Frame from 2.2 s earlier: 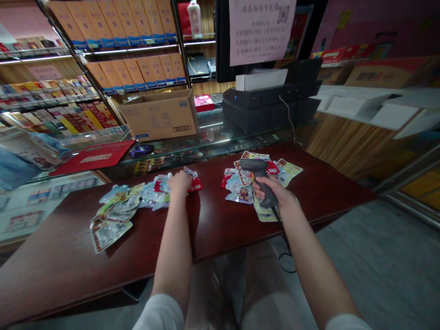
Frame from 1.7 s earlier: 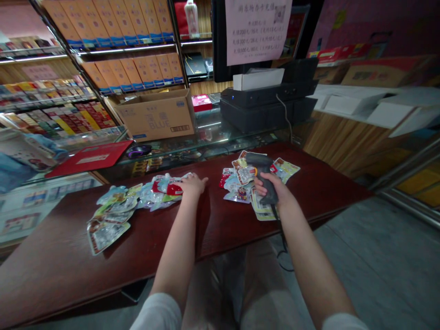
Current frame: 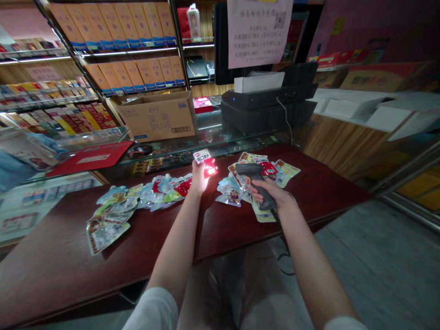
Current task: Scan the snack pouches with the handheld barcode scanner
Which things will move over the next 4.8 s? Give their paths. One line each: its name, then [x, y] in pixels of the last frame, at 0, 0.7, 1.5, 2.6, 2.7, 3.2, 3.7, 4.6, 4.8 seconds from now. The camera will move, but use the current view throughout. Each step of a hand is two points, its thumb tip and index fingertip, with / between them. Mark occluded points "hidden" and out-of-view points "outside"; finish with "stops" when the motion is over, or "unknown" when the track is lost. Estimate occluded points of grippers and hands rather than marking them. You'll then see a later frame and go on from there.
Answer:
handheld barcode scanner: [257, 180] [258, 178] [260, 177] [259, 180] [257, 180] [258, 180] [267, 174] stops
small red snack pouch: [206, 163] [195, 169] [180, 176] stops
light blue spouted pouch: [230, 192] [230, 192] [230, 192] [208, 171] [209, 171] [209, 172] [206, 187] [189, 188] [189, 188]
left hand: [205, 161]/[202, 156] [192, 171]/[186, 161] [224, 177]/[216, 174] [202, 160]/[203, 159] [203, 160]/[205, 160] [205, 162]/[207, 162] [199, 170]/[194, 159] [222, 178]/[220, 177] [239, 181]/[228, 181]
right hand: [251, 182]/[253, 184] [254, 180]/[257, 183] [255, 179]/[255, 181] [254, 183]/[254, 183] [253, 183]/[255, 184] [252, 185]/[254, 184] [263, 176]/[260, 177] stops

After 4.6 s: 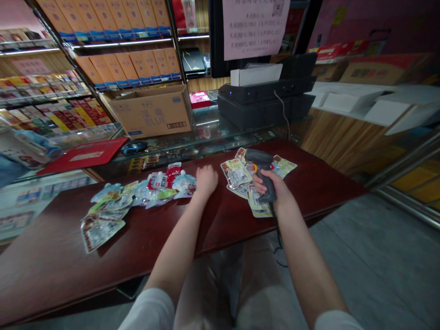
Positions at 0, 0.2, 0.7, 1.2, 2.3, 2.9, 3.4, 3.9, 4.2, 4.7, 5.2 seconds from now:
handheld barcode scanner: [263, 170] [263, 169] [256, 173] [254, 175] [252, 175] [275, 166] [302, 176] [304, 178] [303, 177] [266, 197] [258, 193]
yellow-green snack pouch: [236, 172] [236, 172] [200, 159] [196, 157] [178, 174] [172, 180] stops
yellow-green snack pouch: hidden hidden hidden hidden hidden [245, 173] [245, 173] [240, 170] [233, 155] [221, 166] [213, 164]
left hand: [218, 174]/[216, 173] [235, 177]/[224, 177] [202, 164]/[197, 159] [198, 161]/[194, 155] [200, 174]/[194, 171] [224, 170]/[219, 166] [254, 178]/[241, 165] [240, 169]/[234, 166] [234, 157]/[230, 154] [221, 166]/[220, 164] [213, 163]/[212, 163]
right hand: [259, 172]/[254, 171] [259, 172]/[254, 172] [251, 176]/[252, 176] [248, 176]/[252, 178] [247, 177]/[249, 178] [270, 167]/[270, 170] [299, 173]/[291, 173] [299, 175]/[294, 178] [299, 176]/[291, 176] [257, 198]/[256, 197] [247, 194]/[250, 198]

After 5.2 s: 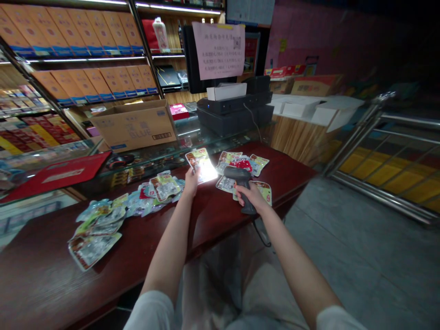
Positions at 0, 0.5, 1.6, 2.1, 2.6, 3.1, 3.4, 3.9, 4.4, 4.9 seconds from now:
handheld barcode scanner: [243, 184] [245, 184] [254, 174] [256, 175] [240, 182] [237, 182] [239, 181] [228, 179] [228, 179] [246, 170]
yellow-green snack pouch: [202, 166] [188, 176] [198, 186] stops
yellow-green snack pouch: [225, 183] [225, 183] [225, 183] [214, 168] [194, 159] [196, 159] [195, 163] [174, 185] [167, 189] [165, 196]
left hand: [201, 166]/[201, 167] [187, 173]/[181, 169] [228, 187]/[220, 181] [211, 180]/[208, 176] [198, 171]/[192, 162] [199, 172]/[195, 160] [193, 175]/[191, 164] [170, 188]/[162, 178] [196, 194]/[189, 185] [209, 184]/[201, 180]
right hand: [234, 186]/[237, 190] [238, 185]/[240, 187] [249, 174]/[247, 175] [250, 176]/[247, 176] [234, 183]/[233, 184] [230, 185]/[231, 187] [232, 185]/[230, 184] [222, 181]/[219, 180] [223, 181]/[220, 180] [241, 169]/[242, 172]

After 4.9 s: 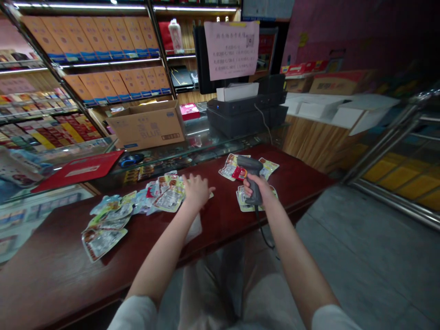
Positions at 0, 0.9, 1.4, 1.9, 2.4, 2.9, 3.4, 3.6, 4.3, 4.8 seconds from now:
handheld barcode scanner: [252, 175] [263, 172] [242, 182] [239, 181] [240, 182] [256, 173] [270, 168] [271, 170] [267, 171] [247, 184]
yellow-green snack pouch: [171, 194] [171, 194] [171, 194] [171, 194] [171, 194] [157, 206] [164, 206] stops
yellow-green snack pouch: [228, 169] [223, 161] [203, 161] [199, 170] [188, 181] [172, 186] stops
small red snack pouch: hidden [243, 174] [243, 174] [243, 174] [243, 174] [243, 174] [243, 174] [248, 170] [232, 162] [210, 168]
left hand: [214, 187]/[206, 182] [221, 168]/[219, 165] [204, 168]/[203, 165] [196, 175]/[194, 168] [207, 185]/[202, 177] [198, 187]/[190, 179] [242, 171]/[236, 170] [246, 174]/[238, 173] [232, 169]/[228, 165] [211, 175]/[207, 170]
right hand: [247, 174]/[248, 177] [257, 173]/[257, 175] [234, 182]/[235, 183] [232, 182]/[231, 181] [234, 183]/[232, 182] [251, 173]/[249, 174] [264, 168]/[262, 169] [267, 169]/[263, 170] [262, 170]/[259, 172] [239, 187]/[243, 191]

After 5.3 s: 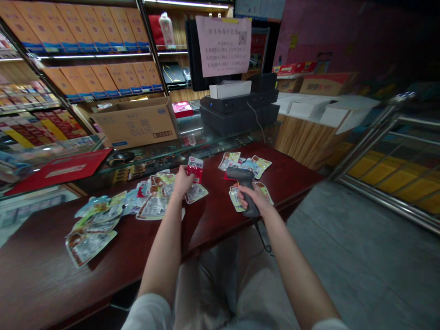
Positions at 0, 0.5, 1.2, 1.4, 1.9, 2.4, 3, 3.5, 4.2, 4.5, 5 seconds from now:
handheld barcode scanner: [245, 184] [259, 178] [243, 171] [258, 158] [243, 162] [237, 165] [241, 159] stops
small red snack pouch: [195, 170] [188, 175] [178, 183] [177, 183] [172, 184] [167, 185] [186, 173] stops
small red snack pouch: [228, 176] [228, 176] [228, 176] [228, 176] [228, 176] [228, 176] [212, 174] [199, 158] [201, 157] [198, 161] [170, 171]
left hand: [192, 175]/[190, 169] [198, 181]/[199, 174] [202, 191]/[200, 181] [200, 193]/[199, 184] [195, 196]/[193, 189] [193, 198]/[190, 190] [214, 175]/[209, 169] [203, 157]/[201, 156] [204, 158]/[204, 158] [200, 165]/[194, 161] [169, 181]/[170, 170]
right hand: [238, 187]/[235, 187] [251, 180]/[250, 180] [237, 171]/[237, 172] [252, 158]/[249, 160] [238, 160]/[238, 162] [232, 162]/[230, 164] [238, 156]/[238, 160] [237, 159]/[238, 163] [234, 165]/[236, 167] [236, 162]/[240, 165] [237, 161]/[240, 164]

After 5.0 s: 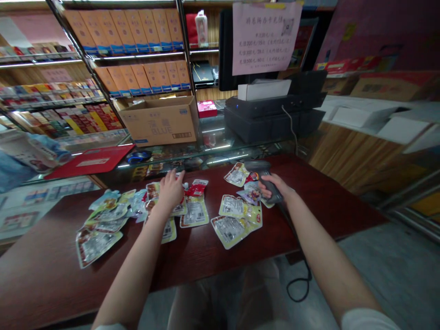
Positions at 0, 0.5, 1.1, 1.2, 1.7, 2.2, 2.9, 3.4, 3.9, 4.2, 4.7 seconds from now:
handheld barcode scanner: [264, 176] [269, 172] [269, 172] [269, 172] [264, 175] [264, 177] [266, 174] [266, 175] [267, 175] [271, 174] [275, 171]
yellow-green snack pouch: [237, 174] [237, 174] [240, 168] [236, 165] [229, 162] [228, 163] [226, 165] [174, 194] stops
left hand: [181, 188]/[183, 175] [207, 188]/[202, 182] [235, 179]/[229, 172] [233, 176]/[227, 170] [230, 169]/[225, 164] [230, 171]/[225, 164] [221, 170]/[219, 165] [170, 192]/[164, 183] [187, 203]/[187, 195] [215, 191]/[213, 182] [244, 181]/[242, 171]
right hand: [260, 178]/[264, 181] [266, 173]/[261, 173] [266, 171]/[267, 179] [265, 172]/[267, 179] [261, 175]/[265, 184] [258, 179]/[259, 182] [261, 175]/[266, 181] [261, 177]/[266, 183] [262, 176]/[265, 181] [266, 173]/[268, 178] [271, 170]/[265, 171]

